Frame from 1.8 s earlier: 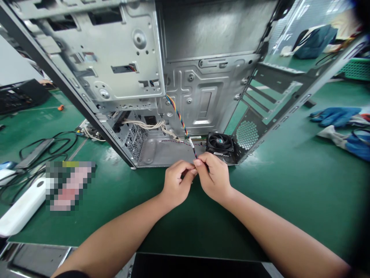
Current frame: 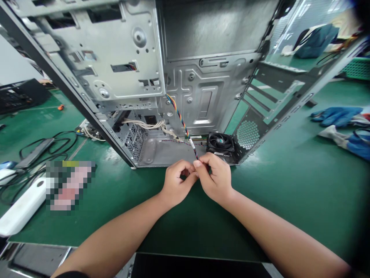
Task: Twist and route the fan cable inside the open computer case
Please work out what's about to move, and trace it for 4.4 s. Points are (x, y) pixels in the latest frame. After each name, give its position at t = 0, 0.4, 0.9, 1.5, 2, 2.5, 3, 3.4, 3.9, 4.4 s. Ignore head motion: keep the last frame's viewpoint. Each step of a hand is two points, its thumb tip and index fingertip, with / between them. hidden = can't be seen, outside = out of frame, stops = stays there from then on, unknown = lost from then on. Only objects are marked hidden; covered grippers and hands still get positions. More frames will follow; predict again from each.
multicolored twisted fan cable: (186, 128) (183, 128) (184, 128) (184, 128) (183, 128) (184, 128) (188, 127) (188, 126) (186, 123) (184, 119)
left hand: (197, 171)/(193, 177) (197, 169)/(194, 177) (196, 171)/(193, 177) (195, 171)/(193, 177) (195, 172)/(191, 177) (194, 172)/(195, 175) (192, 168)/(194, 173) (191, 171)/(191, 176) (194, 164)/(191, 173) (198, 157)/(195, 163)
right hand: (198, 161)/(199, 169) (196, 164)/(197, 170) (196, 164)/(197, 170) (196, 163)/(198, 171) (196, 163)/(197, 170) (196, 163)/(198, 170) (195, 162)/(197, 169) (192, 159)/(196, 168) (191, 149)/(200, 160) (188, 141)/(198, 151)

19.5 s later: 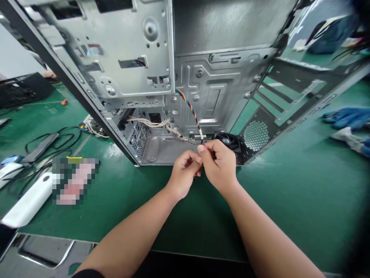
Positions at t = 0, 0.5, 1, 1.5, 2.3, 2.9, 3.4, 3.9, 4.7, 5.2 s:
right hand: (201, 147)/(203, 155) (200, 149)/(203, 158) (201, 147)/(204, 154) (202, 148)/(204, 156) (198, 147)/(200, 157) (194, 146)/(196, 154) (195, 150)/(196, 158) (198, 150)/(200, 158) (200, 151)/(201, 158) (201, 149)/(203, 156)

